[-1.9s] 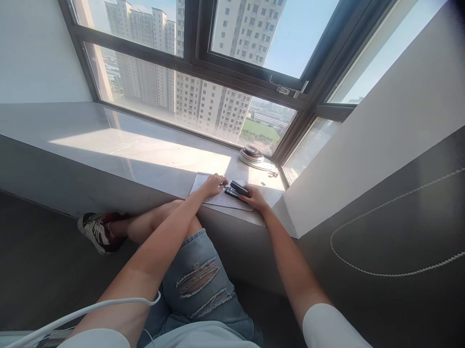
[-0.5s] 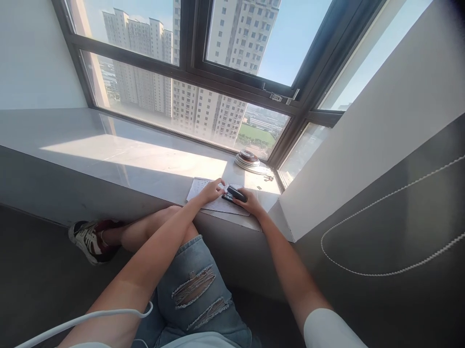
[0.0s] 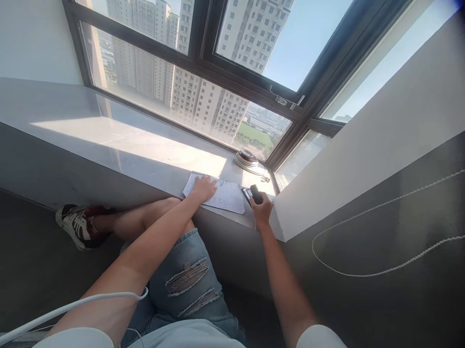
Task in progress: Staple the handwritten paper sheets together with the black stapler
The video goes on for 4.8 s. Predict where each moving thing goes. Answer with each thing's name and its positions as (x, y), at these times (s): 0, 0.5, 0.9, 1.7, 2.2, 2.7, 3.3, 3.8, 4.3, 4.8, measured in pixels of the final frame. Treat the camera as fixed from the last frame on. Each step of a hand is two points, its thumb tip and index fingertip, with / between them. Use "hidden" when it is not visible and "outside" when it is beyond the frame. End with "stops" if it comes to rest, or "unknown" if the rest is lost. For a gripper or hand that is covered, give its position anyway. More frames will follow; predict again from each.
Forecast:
black stapler: (253, 195) (254, 200) (249, 201) (246, 202) (246, 200) (242, 200) (247, 199) (238, 183) (248, 194) (241, 193)
handwritten paper sheets: (217, 194) (215, 195) (214, 195) (214, 196) (215, 194) (215, 192) (220, 193) (230, 192) (246, 194) (246, 194)
left hand: (217, 187)/(217, 182) (233, 205)/(236, 204) (233, 208)/(242, 208) (237, 211)/(243, 212) (238, 211)/(245, 210) (237, 211)/(240, 212) (233, 209)/(241, 209) (235, 208)/(236, 212) (240, 207)/(237, 211) (238, 218)/(235, 221)
right hand: (252, 198)/(254, 195) (250, 202)/(251, 199) (245, 185)/(246, 197) (244, 191)/(244, 203) (243, 191)/(244, 200) (241, 194)/(243, 201) (244, 201)/(246, 197) (239, 186)/(242, 187) (254, 192)/(254, 196) (245, 187)/(243, 182)

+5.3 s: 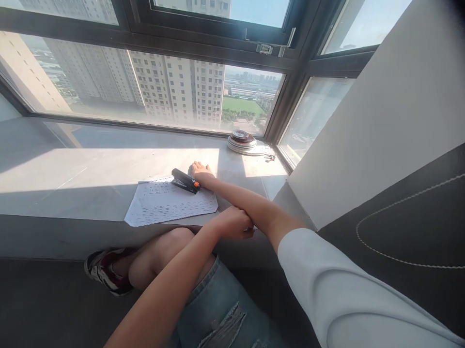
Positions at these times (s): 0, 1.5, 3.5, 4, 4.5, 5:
black stapler: (185, 181) (230, 185) (235, 186) (237, 186) (240, 190) (239, 192)
handwritten paper sheets: (171, 201) (222, 202) stops
small strip of staples: hidden hidden hidden (216, 174) (241, 179) (261, 182)
left hand: (249, 230)/(248, 232) (219, 195)/(213, 186) unknown
right hand: (194, 171)/(192, 166) (236, 192)/(235, 185) (247, 187)/(246, 186) (239, 189)/(243, 185) (239, 193)/(235, 187) (246, 187)/(244, 189)

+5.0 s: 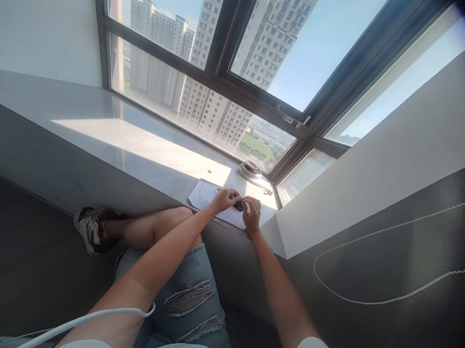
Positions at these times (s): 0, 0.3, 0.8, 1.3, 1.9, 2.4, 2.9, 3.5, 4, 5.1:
small strip of staples: (209, 171) (209, 171) hidden hidden (226, 179) hidden hidden hidden hidden hidden
small strip of staples: (257, 205) (264, 211) (260, 209) hidden hidden (261, 209) stops
left hand: (241, 198)/(239, 200) (236, 189)/(234, 196) (211, 174)/(215, 172) unknown
right hand: (246, 201)/(242, 203) (262, 207)/(261, 210) (264, 212)/(261, 213) (263, 213)/(262, 214) (260, 204)/(259, 205) (238, 203)/(238, 196) stops

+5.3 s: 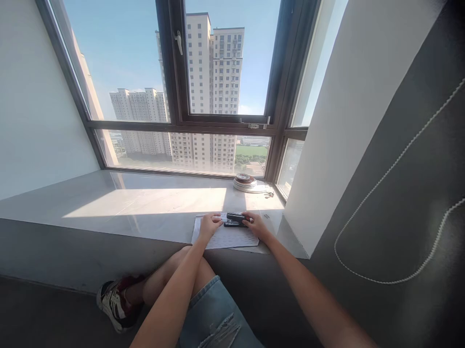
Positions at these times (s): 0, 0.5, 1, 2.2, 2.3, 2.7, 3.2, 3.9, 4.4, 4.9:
black stapler: (235, 219) (234, 219) (237, 221) (254, 217) (254, 218) (253, 220) (249, 223) stops
handwritten paper sheets: (227, 234) (227, 234) (227, 234) (218, 227) stops
left hand: (222, 223)/(222, 217) (229, 229)/(227, 216) (228, 224)/(224, 219) (226, 223)/(228, 219) (232, 227)/(234, 222) (235, 231)/(237, 227) (235, 232)/(243, 232) (229, 231)/(245, 232) stops
right hand: (243, 221)/(240, 216) (241, 222)/(239, 216) (237, 225)/(237, 220) (257, 220)/(254, 211) (257, 221)/(253, 213) (255, 222)/(251, 218) (247, 216)/(244, 220) stops

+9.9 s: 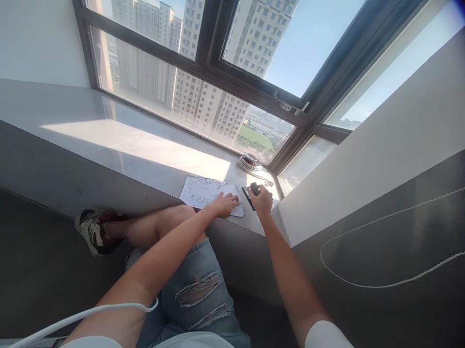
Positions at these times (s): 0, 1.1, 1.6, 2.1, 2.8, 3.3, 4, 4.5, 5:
black stapler: (251, 193) (253, 202) (236, 187) (236, 187) (236, 187) (236, 187) (236, 181) (236, 181) (232, 185)
handwritten paper sheets: (211, 196) (231, 185) stops
left hand: (231, 208)/(241, 205) (221, 192)/(224, 199) (226, 202)/(228, 207) (224, 198)/(226, 204) (224, 198)/(224, 204) (226, 165)/(231, 167) (221, 181)/(221, 179) (218, 181)/(222, 180) (216, 168)/(219, 171)
right hand: (248, 190)/(252, 189) (261, 201)/(257, 200) (238, 190)/(238, 188) (202, 174)/(199, 173) (223, 183)/(220, 176) (244, 176)/(240, 174) (235, 183)/(236, 175) (235, 181)/(235, 176) (238, 177)/(232, 179)

